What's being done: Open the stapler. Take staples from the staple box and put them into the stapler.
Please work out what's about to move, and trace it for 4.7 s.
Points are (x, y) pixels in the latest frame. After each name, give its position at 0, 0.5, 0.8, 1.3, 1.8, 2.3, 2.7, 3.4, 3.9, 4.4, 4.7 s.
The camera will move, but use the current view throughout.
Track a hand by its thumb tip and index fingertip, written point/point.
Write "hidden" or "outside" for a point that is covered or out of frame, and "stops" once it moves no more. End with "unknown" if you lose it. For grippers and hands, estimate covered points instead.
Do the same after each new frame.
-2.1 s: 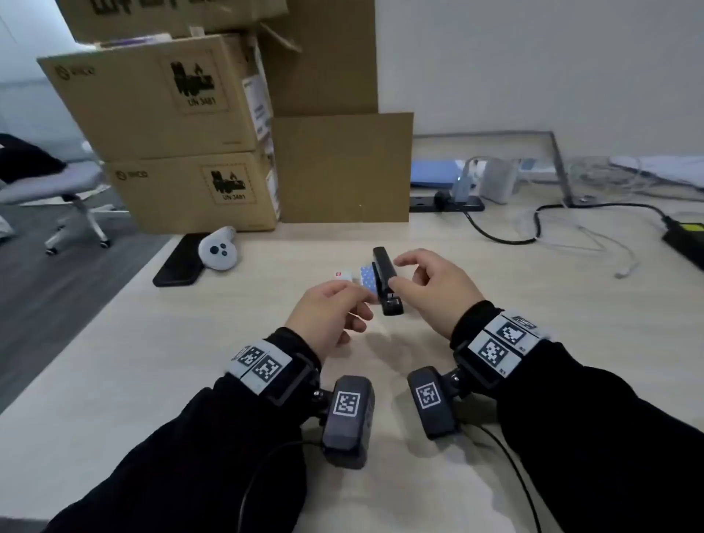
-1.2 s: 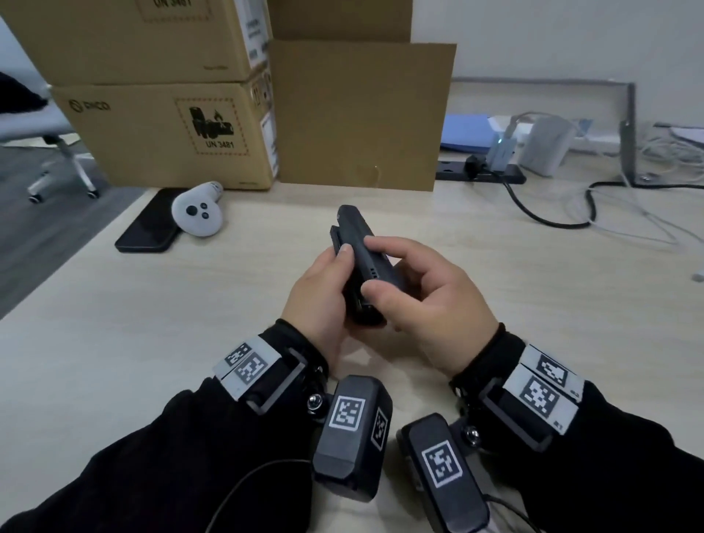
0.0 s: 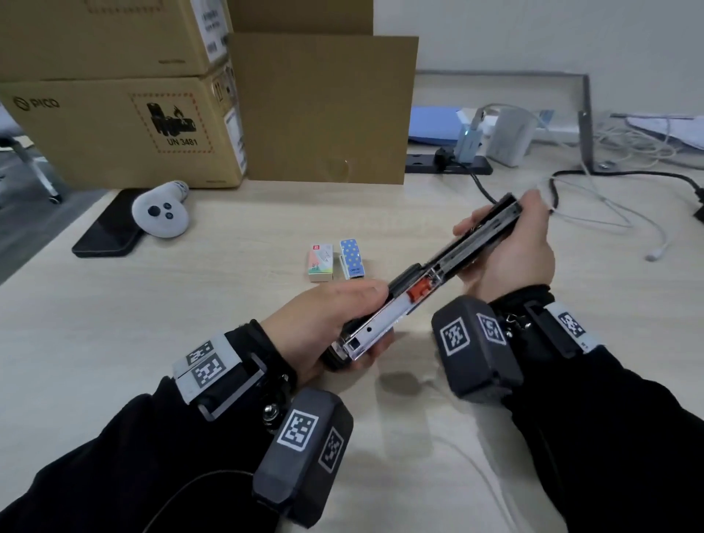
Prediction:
black stapler: (424, 281) (372, 239) (303, 222) (304, 228) (303, 226) (303, 224) (288, 229) (286, 236) (250, 236) (248, 232) (275, 231)
small blue and white stapler: (351, 258) (351, 258) (346, 259) (350, 238) (336, 249) (338, 265) (345, 242) (384, 250) (388, 244) (393, 237) (397, 232)
pastel staple box: (320, 262) (320, 262) (320, 262) (320, 262) (320, 262) (320, 262) (320, 262) (320, 262) (295, 262) (299, 244) (309, 262)
left hand: (388, 286)/(394, 316) (348, 249)/(368, 265) (294, 231)/(317, 243) (292, 232)/(318, 243) (332, 246)/(326, 241) (332, 246)/(326, 242) (323, 245)/(315, 236) (306, 234)/(312, 246) (260, 232)/(278, 244) (282, 241)/(273, 242) (309, 241)/(291, 239)
right hand: (528, 192)/(482, 218) (451, 200)/(422, 236) (364, 257)/(366, 258) (360, 249)/(360, 249) (338, 253)/(339, 253) (340, 237)/(347, 261) (385, 214)/(364, 232) (411, 222)/(399, 224) (319, 251)/(335, 256) (319, 256)/(329, 246) (324, 279)/(324, 261)

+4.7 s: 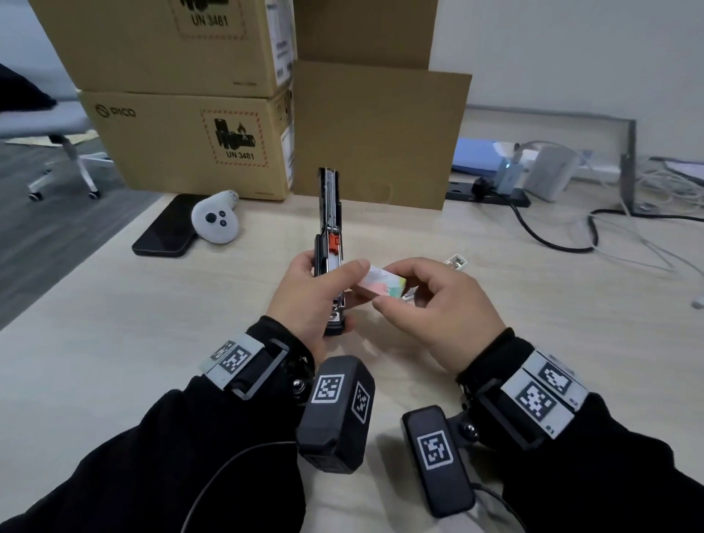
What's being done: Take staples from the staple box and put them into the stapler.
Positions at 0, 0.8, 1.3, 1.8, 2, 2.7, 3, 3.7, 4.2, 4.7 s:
pastel staple box: (381, 282) (368, 274) (370, 275) stops
right hand: (377, 298)/(378, 280) (380, 290)/(384, 271) (380, 288)/(389, 275) (376, 286)/(386, 272) (383, 285)/(387, 267) (382, 286)/(383, 265) (392, 288)/(389, 267) (400, 285)/(387, 262) (395, 279)/(385, 261) (403, 283)/(386, 262)

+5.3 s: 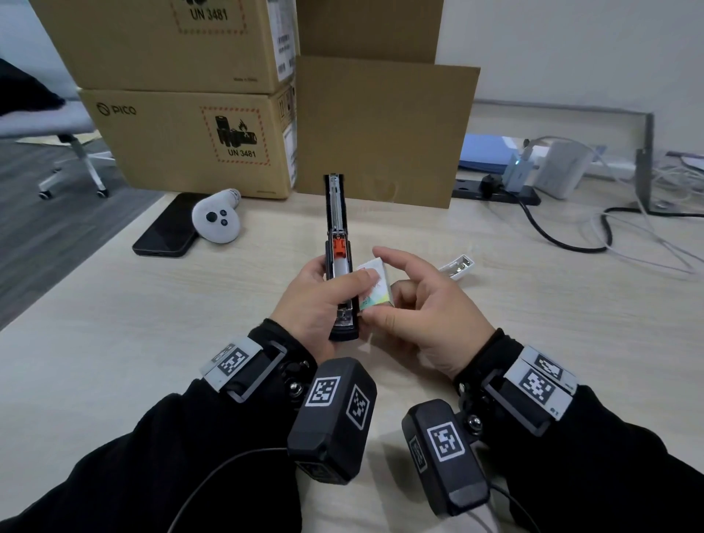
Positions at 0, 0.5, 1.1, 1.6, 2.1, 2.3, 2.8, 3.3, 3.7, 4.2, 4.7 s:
black stapler: (339, 253) (342, 251) (330, 252) (319, 256) (321, 256) (322, 256) (321, 256) (321, 256) (319, 256) (339, 259) (380, 281)
pastel staple box: (374, 285) (386, 285) (380, 272) (368, 264) (370, 268) (372, 268) (369, 269) (370, 269) (366, 269) (387, 283) (416, 328)
strip of staples: hidden hidden hidden hidden hidden hidden hidden hidden (397, 266) (445, 229) (420, 263)
left hand: (377, 271)/(360, 257) (373, 283)/(357, 259) (364, 266)/(351, 259) (356, 261)/(346, 261) (357, 263)/(347, 262) (358, 263)/(350, 260) (357, 262)/(347, 261) (358, 263)/(346, 261) (356, 263)/(334, 257) (371, 275)/(359, 269) (404, 314)/(401, 300)
right hand: (363, 312)/(369, 250) (398, 272)/(395, 257) (409, 266)/(393, 259) (413, 284)/(398, 276) (392, 274)/(396, 254) (387, 275)/(390, 246) (386, 281)/(390, 249) (386, 280)/(396, 257) (396, 275)/(410, 269) (450, 245)/(461, 242) (425, 257)/(432, 254)

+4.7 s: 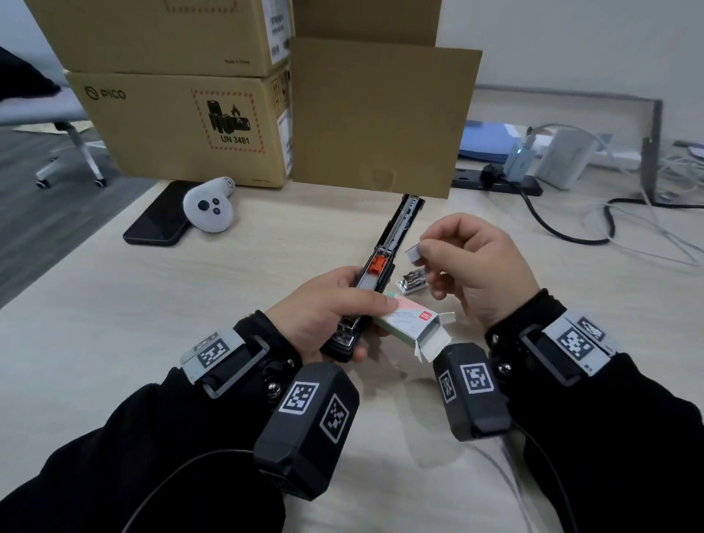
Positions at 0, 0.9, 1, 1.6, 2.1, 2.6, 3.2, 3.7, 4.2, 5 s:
black stapler: (374, 271) (383, 281) (383, 281) (380, 282) (378, 279) (345, 254) (324, 250) (330, 251) (330, 251) (358, 259)
pastel staple box: (410, 320) (415, 329) (416, 330) (416, 330) (416, 326) (385, 278) (367, 263) (370, 269) (375, 268) (399, 300)
strip of staples: (415, 254) (391, 262) (391, 261) (389, 264) (385, 259) hidden hidden hidden hidden hidden
strip of staples: hidden hidden hidden hidden hidden hidden hidden hidden (415, 250) (435, 246)
left hand: (397, 305)/(396, 291) (404, 312)/(403, 296) (404, 312)/(403, 295) (405, 310)/(399, 295) (402, 308)/(398, 294) (373, 275)/(368, 272) (357, 259)/(362, 262) (359, 265)/(362, 270) (361, 265)/(361, 268) (382, 285)/(373, 275)
right hand: (421, 248)/(428, 244) (395, 248)/(397, 247) (394, 247)/(396, 245) (392, 252)/(393, 252) (386, 251)/(388, 269) (452, 225)/(433, 240) (396, 263)/(384, 250) (400, 271)/(385, 263) (418, 255)/(414, 253) (421, 253)/(429, 241)

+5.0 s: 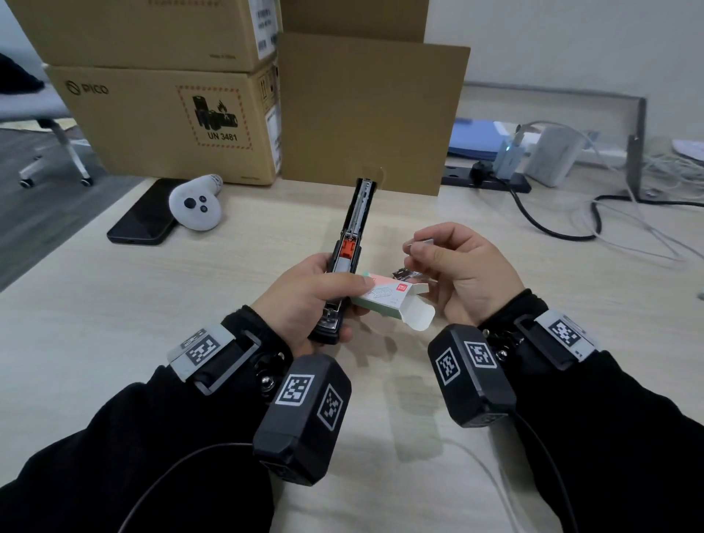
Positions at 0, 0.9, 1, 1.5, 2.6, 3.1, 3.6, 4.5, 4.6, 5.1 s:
black stapler: (347, 256) (355, 259) (356, 260) (355, 261) (358, 263) (357, 263) (359, 260) (353, 256) (349, 255) (318, 246)
pastel staple box: (388, 297) (394, 305) (394, 306) (396, 308) (398, 310) (398, 311) (398, 310) (395, 301) (390, 294) (364, 262)
strip of staples: (424, 243) (389, 251) (381, 247) (359, 248) (362, 250) (360, 255) (384, 241) (407, 246) (416, 236) hidden
left hand: (370, 282)/(362, 272) (382, 290)/(371, 272) (378, 290)/(372, 271) (384, 291)/(372, 266) (383, 293)/(373, 268) (385, 293)/(373, 268) (380, 292)/(371, 269) (381, 288)/(367, 270) (378, 284)/(364, 269) (349, 258)/(341, 252)
right hand: (410, 249)/(418, 238) (394, 243)/(394, 233) (387, 236)/(385, 228) (365, 239)/(365, 235) (365, 238)/(365, 235) (360, 244)/(361, 242) (383, 222)/(375, 228) (404, 231)/(389, 223) (413, 223)/(407, 216) (419, 265)/(402, 255)

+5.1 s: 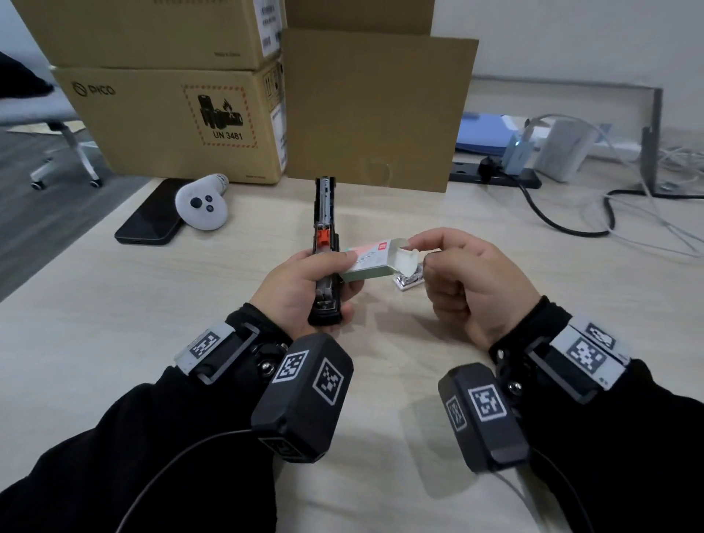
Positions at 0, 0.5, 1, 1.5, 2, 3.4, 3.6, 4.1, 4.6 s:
black stapler: (324, 245) (330, 247) (333, 248) (329, 247) (323, 247) (332, 247) (334, 247) (334, 247) (342, 251)
pastel staple box: (371, 260) (372, 262) (376, 266) (371, 264) (367, 257) (380, 269) (382, 270) (379, 267) (528, 249)
left hand: (356, 257)/(348, 251) (361, 259)/(349, 252) (363, 260)/(352, 254) (361, 260)/(355, 259) (355, 255)/(365, 252) (366, 262)/(353, 256) (369, 263)/(354, 256) (367, 260)/(354, 253) (366, 252)/(360, 255)
right hand: (427, 263)/(410, 253) (399, 266)/(398, 259) (404, 254)/(406, 239) (402, 258)/(396, 262) (404, 256)/(408, 246) (409, 260)/(430, 278) (407, 259)/(426, 279) (388, 278)/(398, 247) (526, 255)/(543, 259)

